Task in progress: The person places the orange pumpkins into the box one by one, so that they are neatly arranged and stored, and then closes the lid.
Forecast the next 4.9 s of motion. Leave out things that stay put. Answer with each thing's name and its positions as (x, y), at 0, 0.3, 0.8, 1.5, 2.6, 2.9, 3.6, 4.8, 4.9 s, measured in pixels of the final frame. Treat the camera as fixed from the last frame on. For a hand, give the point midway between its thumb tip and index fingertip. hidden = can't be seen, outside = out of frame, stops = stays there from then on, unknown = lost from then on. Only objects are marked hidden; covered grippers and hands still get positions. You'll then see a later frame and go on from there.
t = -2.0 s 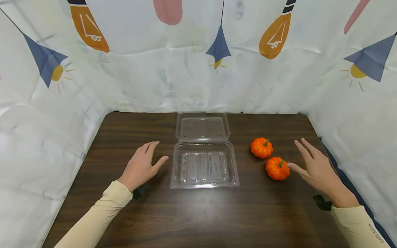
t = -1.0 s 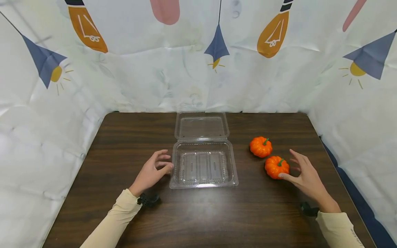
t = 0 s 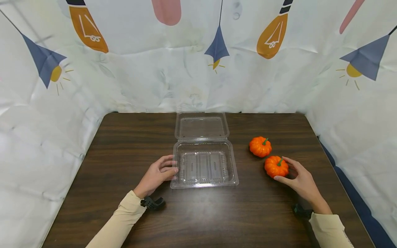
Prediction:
small orange pumpkin: (276, 167) (276, 166) (279, 162) (272, 153) (241, 148) (232, 147) (214, 150) (194, 161) (193, 161)
right hand: (275, 168) (276, 167) (278, 163) (271, 155) (239, 149) (230, 148) (210, 152) (189, 162) (188, 162)

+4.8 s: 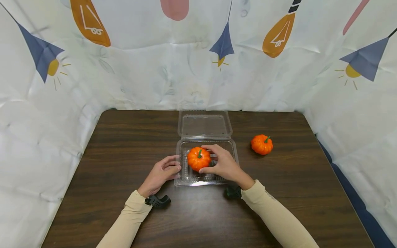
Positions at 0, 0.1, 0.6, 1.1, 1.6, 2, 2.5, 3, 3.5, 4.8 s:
small orange pumpkin: (199, 159) (198, 159) (196, 161) (194, 163) stops
right hand: (194, 160) (193, 161) (190, 162) (187, 164) (186, 165) (188, 165) (195, 161) (203, 156) (217, 148) (259, 136)

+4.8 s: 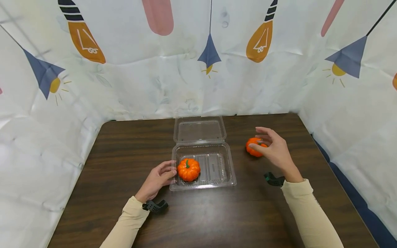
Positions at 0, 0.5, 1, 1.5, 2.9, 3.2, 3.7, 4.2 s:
small orange pumpkin: (255, 147) (255, 147) (255, 147) (255, 147) (257, 145) (255, 145) (250, 143) (242, 144)
right hand: (248, 137) (256, 139) (260, 142) (259, 145) (256, 146) (255, 145) (249, 144) (240, 146)

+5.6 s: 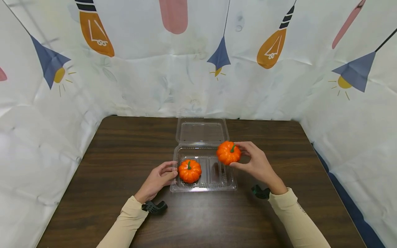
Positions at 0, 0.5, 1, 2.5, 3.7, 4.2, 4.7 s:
small orange pumpkin: (228, 153) (222, 159) (218, 162) (213, 169) stops
right hand: (227, 156) (220, 161) (216, 164) (208, 170) (212, 164) (218, 149) (225, 135)

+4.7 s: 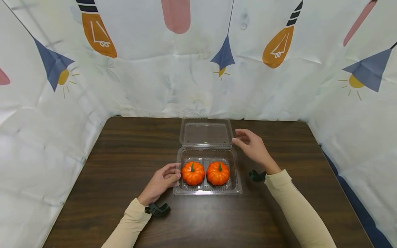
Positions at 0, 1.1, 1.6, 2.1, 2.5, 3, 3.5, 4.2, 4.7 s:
clear plastic box with hinged lid: (206, 133) (206, 133) (206, 133) (205, 132) (206, 132) (206, 131) (206, 128) (206, 124) (208, 123)
right hand: (228, 136) (229, 131) (226, 133) (225, 133) (226, 132) (226, 131) (227, 131) (227, 128) (227, 127)

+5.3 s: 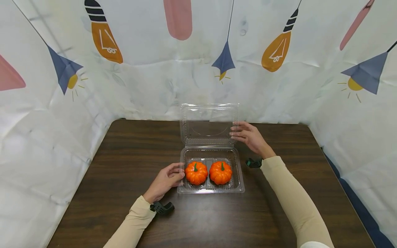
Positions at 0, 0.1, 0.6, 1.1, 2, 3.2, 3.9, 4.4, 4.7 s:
clear plastic box with hinged lid: (210, 125) (209, 125) (210, 126) (210, 130) (211, 139) (212, 153) (212, 157) (212, 159) (212, 160)
right hand: (230, 127) (231, 125) (234, 122) (233, 123) (232, 132) (230, 150) (229, 159) (229, 163) (229, 165)

